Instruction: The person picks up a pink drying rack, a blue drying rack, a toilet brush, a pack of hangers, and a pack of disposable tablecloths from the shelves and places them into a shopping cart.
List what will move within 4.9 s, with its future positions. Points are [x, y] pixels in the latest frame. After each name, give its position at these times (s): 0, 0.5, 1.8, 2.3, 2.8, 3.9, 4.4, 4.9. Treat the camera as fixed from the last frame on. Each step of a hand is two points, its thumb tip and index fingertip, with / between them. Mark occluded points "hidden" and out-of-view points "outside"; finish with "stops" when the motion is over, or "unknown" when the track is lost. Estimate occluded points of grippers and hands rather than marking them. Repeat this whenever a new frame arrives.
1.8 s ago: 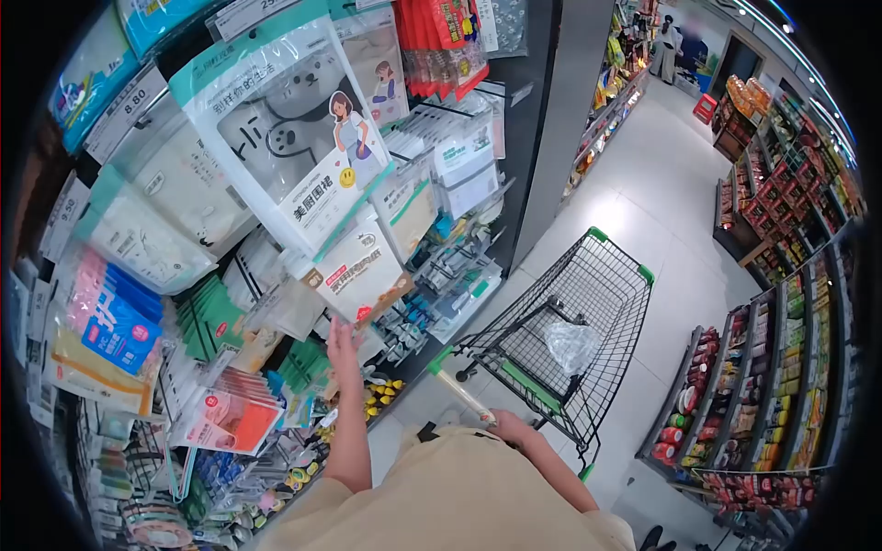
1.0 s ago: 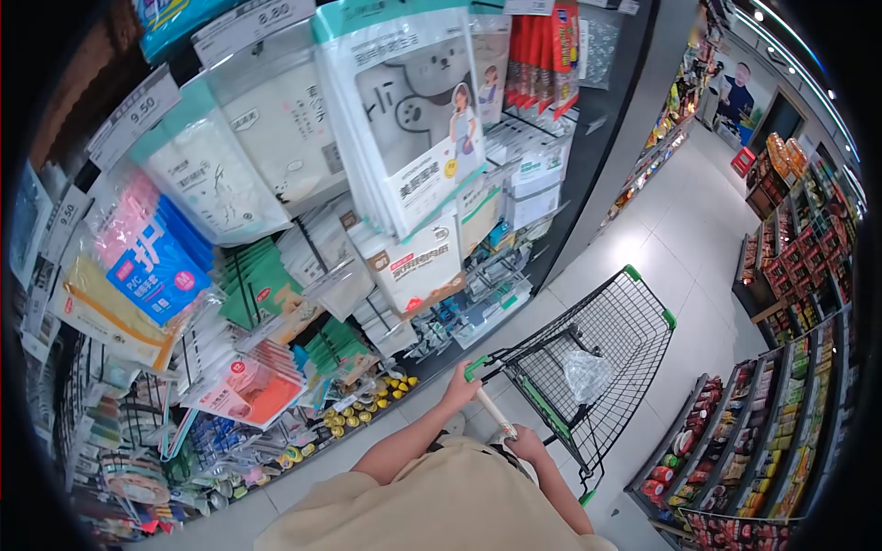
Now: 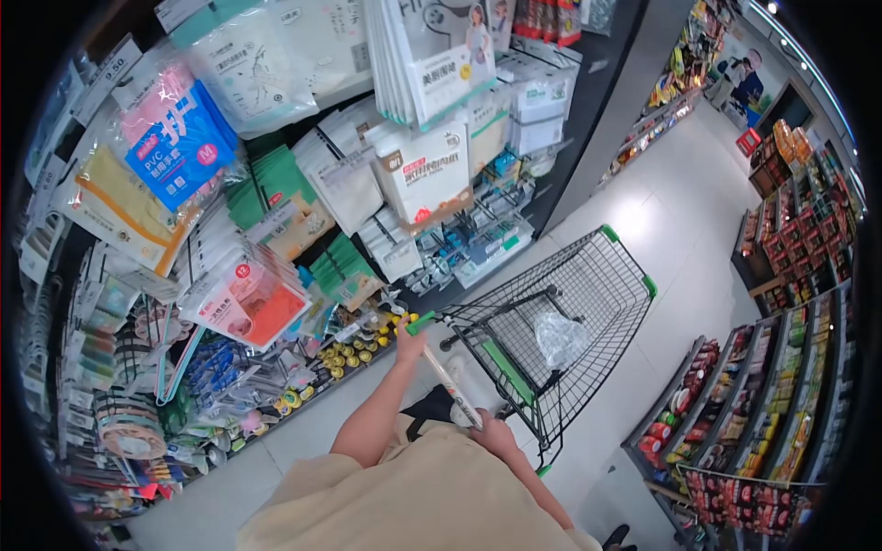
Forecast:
black shopping cart with green trim: [546, 339] [526, 353] [464, 400] [434, 411] [410, 425] [344, 456] [322, 471] [316, 477]
left hand: [420, 333]/[407, 316] [401, 369]/[385, 353] [324, 414]/[318, 396] [294, 427]/[291, 410] [268, 441]/[263, 424] [221, 470]/[220, 455] [205, 472]/[201, 454] [203, 464]/[209, 460]
right hand: [471, 430]/[478, 410] [452, 461]/[460, 444] [370, 502]/[377, 494] [341, 509]/[347, 503] [317, 524]/[323, 518] [261, 541]/[267, 537] [238, 538]/[242, 536] [226, 539]/[225, 531]

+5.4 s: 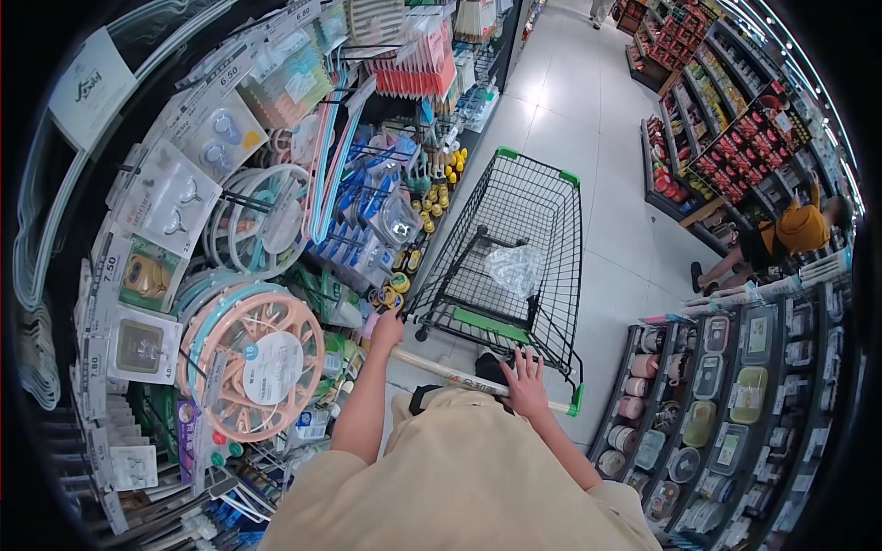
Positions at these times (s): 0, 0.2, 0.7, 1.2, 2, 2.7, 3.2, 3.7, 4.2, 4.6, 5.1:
pink round drying rack: [262, 366] [262, 366] [262, 366] [262, 366] [262, 366] [268, 378] [305, 391] [367, 343] [491, 290] [522, 282] [510, 269]
left hand: [398, 318]/[403, 309] [399, 315]/[405, 307] [411, 311]/[409, 301] [404, 334]/[401, 314] [299, 417]/[293, 413] [305, 435]/[291, 418] [325, 451]/[310, 427] [348, 415]/[351, 385] [437, 319]/[445, 316] [446, 309]/[437, 295] [430, 323]/[424, 319]
right hand: [500, 398]/[503, 362] [503, 395]/[506, 361] [501, 384]/[514, 350] [502, 381]/[514, 355] [500, 360]/[507, 340] [484, 356]/[487, 339] [480, 356]/[482, 340] [478, 349]/[476, 340] [538, 330]/[533, 320] [550, 312]/[550, 304] [521, 288]/[524, 283]

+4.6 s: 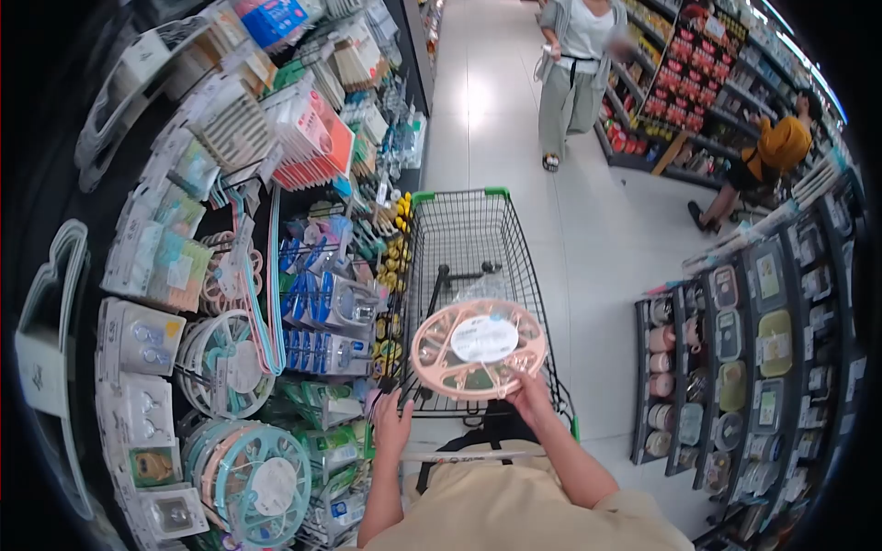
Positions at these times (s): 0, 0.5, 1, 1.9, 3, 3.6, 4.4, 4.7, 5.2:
pink round drying rack: [480, 349] [476, 318] [464, 310] [465, 314] [472, 306] stops
left hand: [410, 403]/[399, 390] [404, 415]/[399, 411] [402, 414]/[398, 410] [399, 411]/[396, 406] [413, 415]/[396, 403] [415, 409]/[399, 403] [424, 404]/[406, 401] [421, 401]/[404, 396] [419, 395]/[402, 389]
right hand: [516, 373]/[516, 360] [490, 340]/[494, 330] [481, 340]/[485, 331] [486, 348]/[487, 348] [561, 457]/[559, 453] [552, 456]/[548, 445] [564, 464]/[567, 453] [557, 474]/[563, 463] [537, 483]/[543, 464]

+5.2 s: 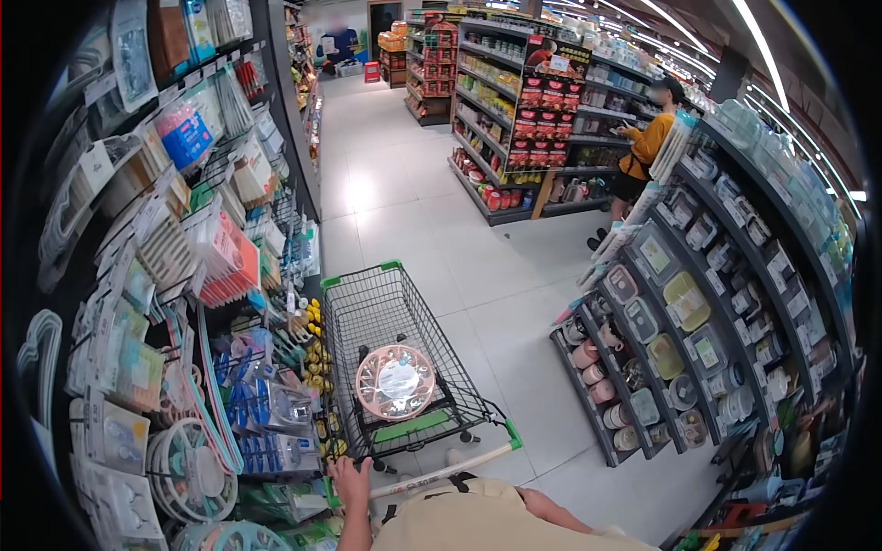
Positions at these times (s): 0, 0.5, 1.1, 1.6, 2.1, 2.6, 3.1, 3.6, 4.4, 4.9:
right hand: [509, 505]/[509, 490] [509, 508]/[511, 493] [548, 499]/[527, 506] [566, 490]/[539, 489] [557, 450]/[520, 447] [553, 450]/[508, 446] [551, 452]/[505, 446] [550, 451]/[504, 445] [545, 456]/[502, 450] [532, 479]/[523, 487]

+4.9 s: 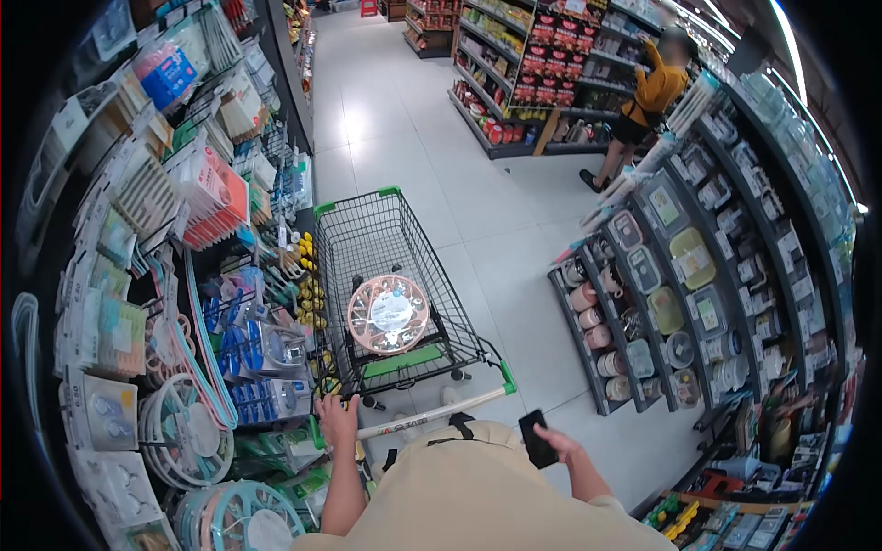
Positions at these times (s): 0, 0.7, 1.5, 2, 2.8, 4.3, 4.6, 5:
left hand: [356, 398]/[340, 400] [357, 399]/[340, 400] [357, 399]/[339, 400] [358, 400]/[340, 400] [358, 400]/[340, 401] [360, 414]/[346, 413] [339, 416]/[333, 413] [322, 453]/[318, 447]
right hand: [534, 426]/[523, 434] [518, 454]/[508, 438] [501, 448]/[493, 433] [459, 382]/[453, 363] [459, 375]/[457, 365] [464, 384]/[459, 374] [462, 385]/[458, 375] [444, 397]/[439, 379]

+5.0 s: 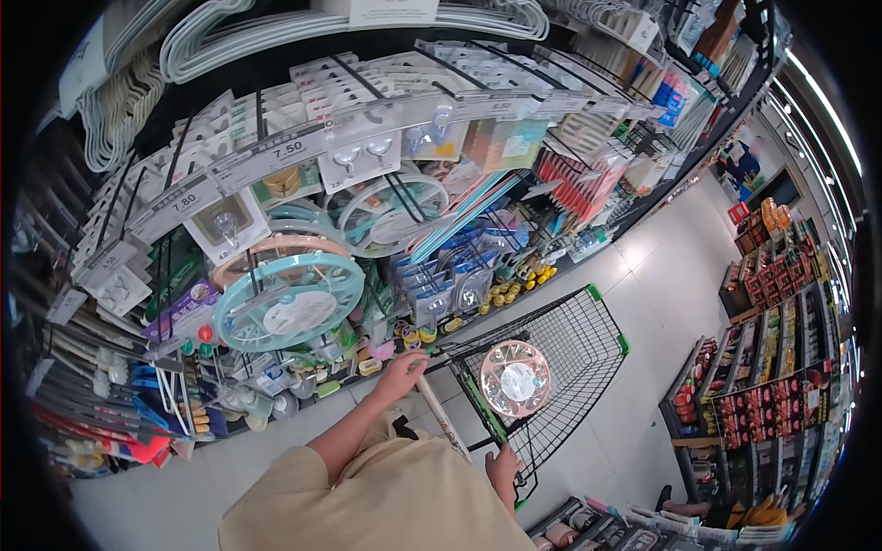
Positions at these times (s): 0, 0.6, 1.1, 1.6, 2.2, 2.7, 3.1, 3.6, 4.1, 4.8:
left hand: [426, 364]/[427, 357] [411, 374]/[409, 354] [427, 361]/[432, 347] [412, 366]/[419, 352] [372, 388]/[379, 373] [364, 396]/[365, 385] [371, 390]/[374, 377] [358, 386]/[361, 375] [261, 357]/[255, 346] [259, 360]/[259, 347]
right hand: [488, 454]/[503, 444] [487, 442]/[496, 430] [487, 438]/[496, 429] [480, 443]/[485, 434] [444, 469]/[454, 453] [439, 476]/[449, 462] [444, 469]/[451, 459] [436, 462]/[446, 452] [422, 457]/[435, 448] [423, 452]/[434, 440]

